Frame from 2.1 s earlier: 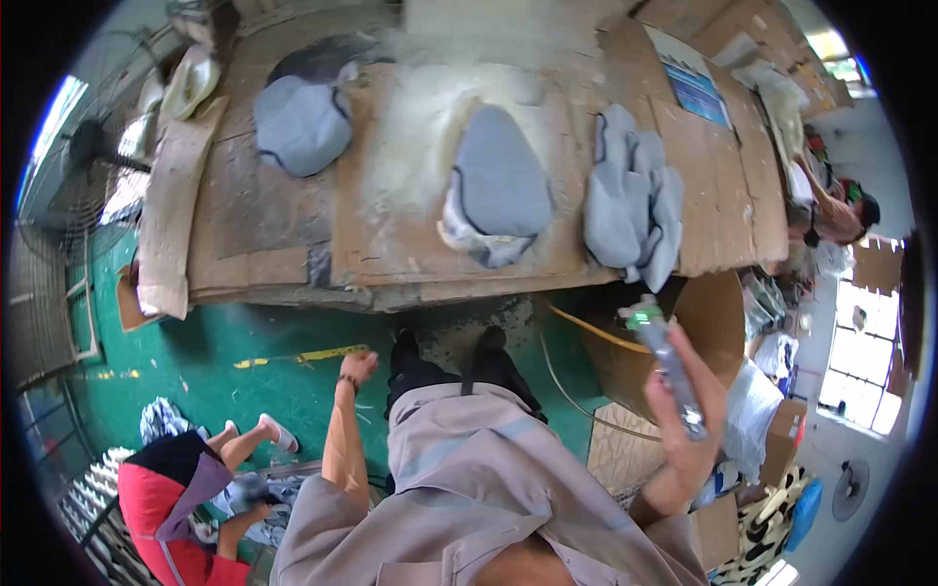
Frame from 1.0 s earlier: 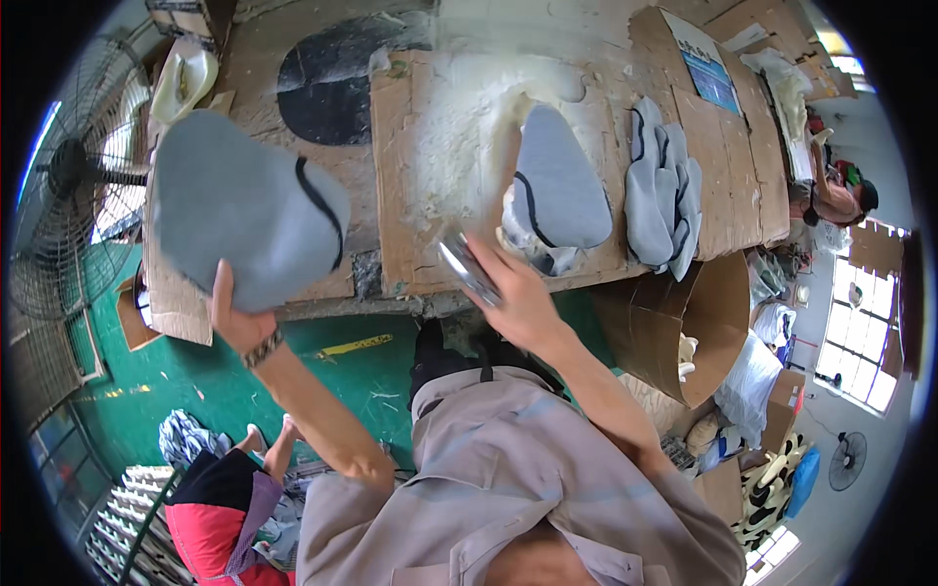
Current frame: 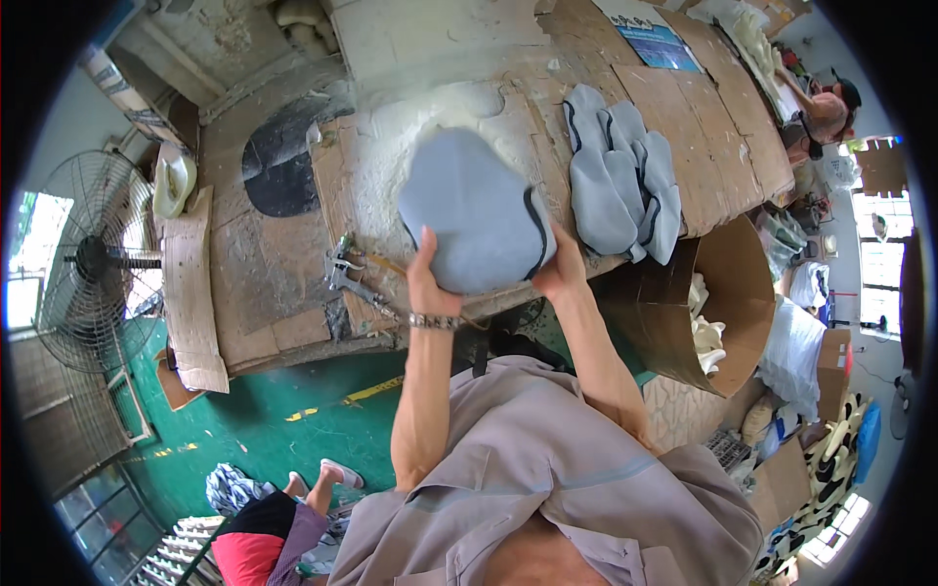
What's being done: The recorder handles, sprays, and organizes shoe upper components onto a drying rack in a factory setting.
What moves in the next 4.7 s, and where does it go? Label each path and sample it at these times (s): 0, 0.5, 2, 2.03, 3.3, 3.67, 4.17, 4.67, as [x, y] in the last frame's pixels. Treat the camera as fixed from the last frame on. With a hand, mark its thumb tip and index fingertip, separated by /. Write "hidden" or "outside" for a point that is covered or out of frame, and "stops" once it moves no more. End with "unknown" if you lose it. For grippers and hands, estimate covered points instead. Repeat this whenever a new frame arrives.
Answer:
metal spray gun with green collar: [352, 278] [352, 278] [352, 278] [352, 278] [562, 378] [720, 412] [737, 471] [679, 528]
gray shoe upper with black trim: [472, 212] [500, 240] [485, 199] stops
left hand: [423, 228]/[442, 218] [430, 283]/[450, 264] [342, 323]/[340, 323] [344, 329]/[344, 327] [343, 353]/[358, 348] [445, 449]/[441, 452] [419, 383]/[420, 381] [426, 420]/[427, 419]
right hand: [550, 216]/[525, 208] [554, 239]/[531, 237] [469, 240]/[469, 220] [449, 258]/[447, 240] [575, 392]/[565, 356] [714, 430]/[719, 376] [715, 486]/[742, 432] [671, 529]/[698, 481]

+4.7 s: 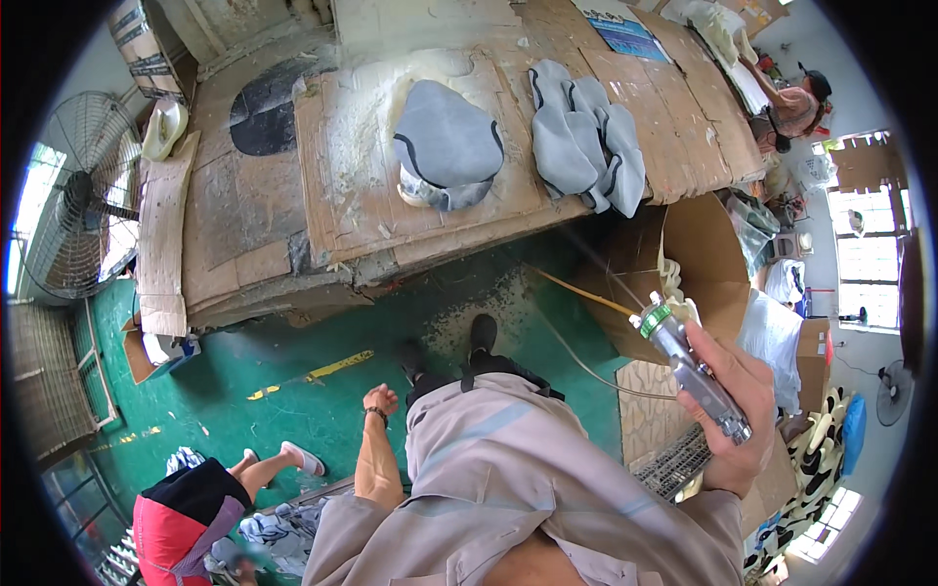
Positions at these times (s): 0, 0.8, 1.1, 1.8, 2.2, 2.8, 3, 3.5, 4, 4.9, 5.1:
metal spray gun with green collar: [692, 369] [463, 565] outside [645, 499] [690, 425] [702, 396] [712, 365] [745, 315] [747, 276] [753, 293] [754, 290]
left hand: [386, 381]/[386, 382] [369, 376]/[372, 376] [371, 383]/[379, 387] [400, 175]/[389, 159] [428, 148]/[420, 132] [418, 147]/[411, 133] [415, 148]/[409, 138] [362, 170]/[354, 167] [406, 403]/[409, 409] [394, 292]/[388, 287] [401, 229]/[392, 217]
right hand: [679, 396]/[696, 323] [529, 540]/[512, 510] [514, 568]/[513, 545] [636, 503]/[658, 456] [673, 446]/[688, 388] [688, 421]/[700, 361] [697, 397]/[709, 334] [729, 342]/[738, 289] [735, 297]/[738, 243] [750, 314]/[743, 255] [748, 314]/[737, 265]

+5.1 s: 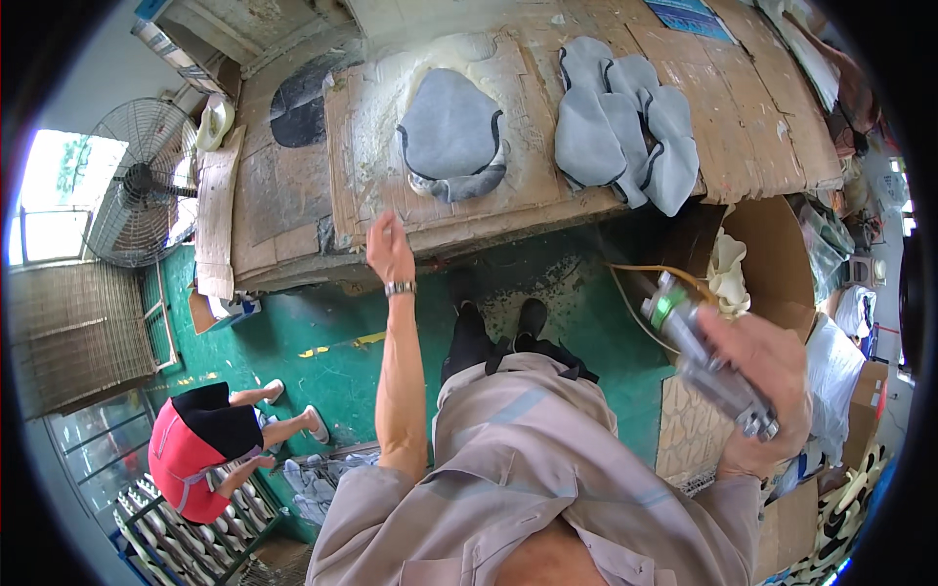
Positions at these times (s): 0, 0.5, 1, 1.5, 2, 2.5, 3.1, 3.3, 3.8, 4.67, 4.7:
metal spray gun with green collar: [706, 359] [720, 378] [607, 385] [508, 340] [439, 255] [563, 303] [625, 342] [523, 361] [297, 443] [507, 489] [515, 485]
gray shoe upper with black trim: [448, 125] [452, 121] [451, 118] [363, 81] [300, 124] [297, 132] stops
left hand: [398, 222]/[389, 210] [416, 154]/[412, 145] [419, 139]/[416, 132] [316, 70]/[317, 63] [303, 151]/[298, 138] [285, 226]/[278, 223] [393, 366]/[391, 361] [391, 357]/[390, 352] [390, 352]/[392, 348] [405, 183]/[397, 167] [412, 168]/[402, 151]
right hand: [701, 387]/[708, 307] [735, 387]/[740, 332] [618, 419]/[629, 302] [491, 384]/[527, 291] [456, 294]/[443, 181] [549, 345]/[571, 245] [623, 372]/[628, 277] [536, 386]/[518, 288] [316, 465]/[277, 391] [512, 509]/[512, 451] [520, 508]/[526, 447]

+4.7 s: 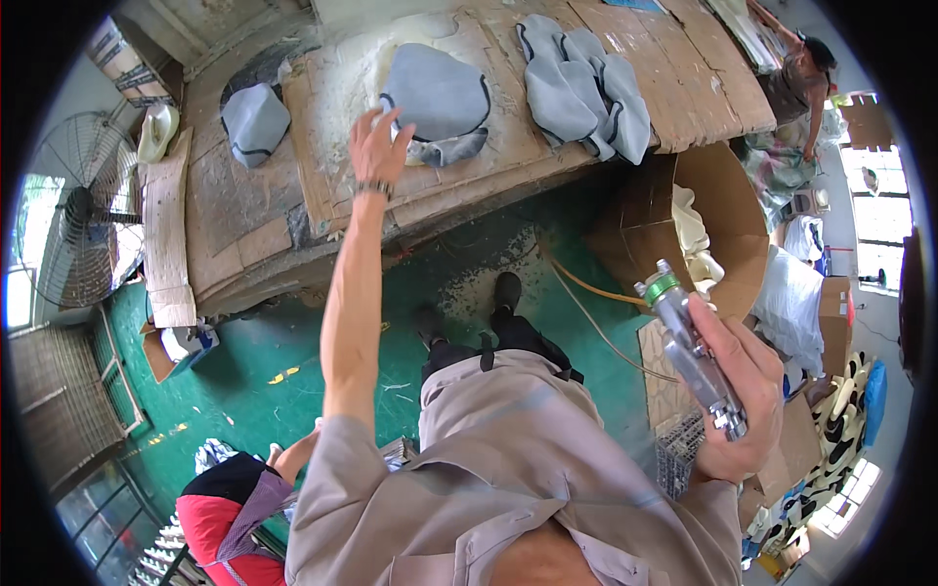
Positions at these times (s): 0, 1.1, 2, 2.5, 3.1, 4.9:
metal spray gun with green collar: [692, 349] [746, 210] [742, 216] [750, 245] [756, 245] [716, 173]
gray shoe upper with black trim: [437, 91] [437, 91] [437, 91] [437, 91] [437, 84] [218, 157]
left hand: [409, 129]/[397, 112] [383, 104]/[367, 91] [406, 363]/[408, 365] [391, 182]/[382, 167] [398, 121]/[393, 112] [326, 312]/[319, 309]
right hand: [690, 382]/[704, 294] [746, 235]/[738, 180] [743, 240]/[734, 180] [757, 262]/[747, 220] [765, 255]/[749, 215] [700, 222]/[695, 141]

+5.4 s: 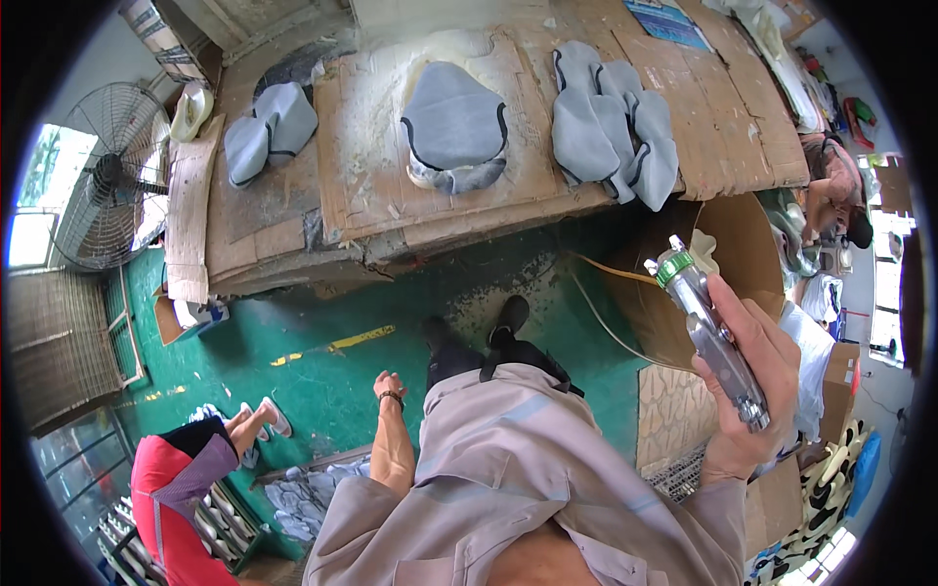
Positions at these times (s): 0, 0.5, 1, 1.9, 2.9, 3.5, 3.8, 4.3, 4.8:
metal spray gun with green collar: [708, 334] [508, 439] [400, 489] [638, 452] [713, 350] [728, 270] [720, 253] [729, 322] [747, 310]
left hand: [394, 375]/[385, 368] [382, 352]/[375, 346] [386, 376]/[382, 369] [429, 142]/[420, 122] [408, 130]/[402, 113] [402, 387]/[400, 385] [418, 397]/[421, 398] [398, 327]/[396, 326] [409, 348]/[408, 347]
right hand: [698, 360]/[717, 274] [557, 471]/[491, 368] [433, 501]/[355, 442] [644, 465]/[651, 403] [702, 382]/[711, 320] [743, 287]/[735, 227] [718, 290]/[712, 211] [725, 347]/[734, 269] [732, 345]/[748, 268]

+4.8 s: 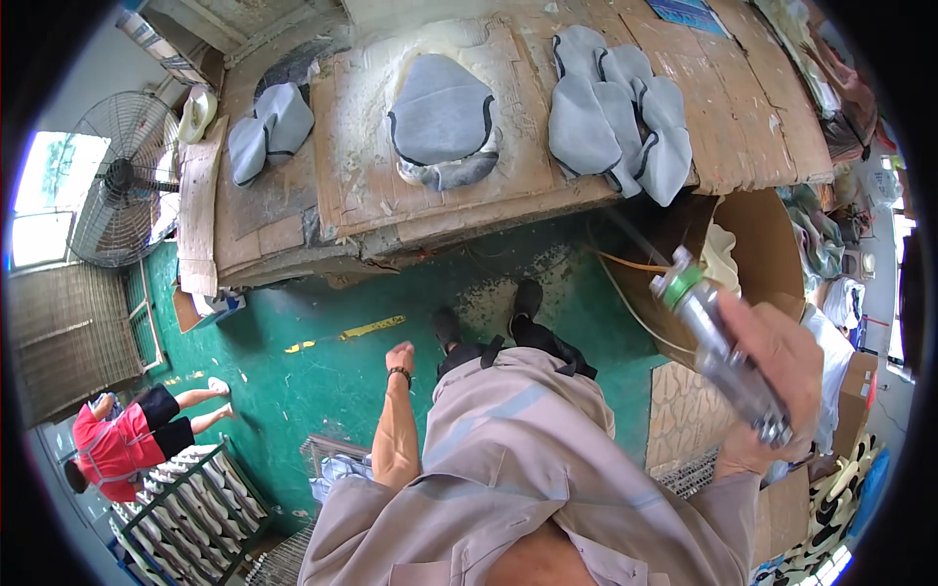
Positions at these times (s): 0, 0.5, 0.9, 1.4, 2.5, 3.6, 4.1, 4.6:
metal spray gun with green collar: [721, 349] [761, 322] [742, 364] [684, 337] [533, 348] [357, 414] [311, 481] [508, 483]
gray shoe upper with black trim: [440, 110] [440, 110] [447, 103] [363, 104] [313, 89] stops
left hand: [410, 341]/[410, 340] [409, 154]/[401, 130] [407, 130]/[400, 121] [320, 101]/[316, 93] [316, 209]/[298, 194] [389, 343]/[385, 336] [392, 354]/[390, 349] [370, 274]/[365, 265]
right hand: [696, 389]/[727, 295] [748, 347]/[773, 274] [747, 384]/[736, 333] [684, 367]/[701, 268] [529, 387]/[568, 273] [400, 439]/[306, 334] [345, 498]/[273, 434] [518, 498]/[504, 439]

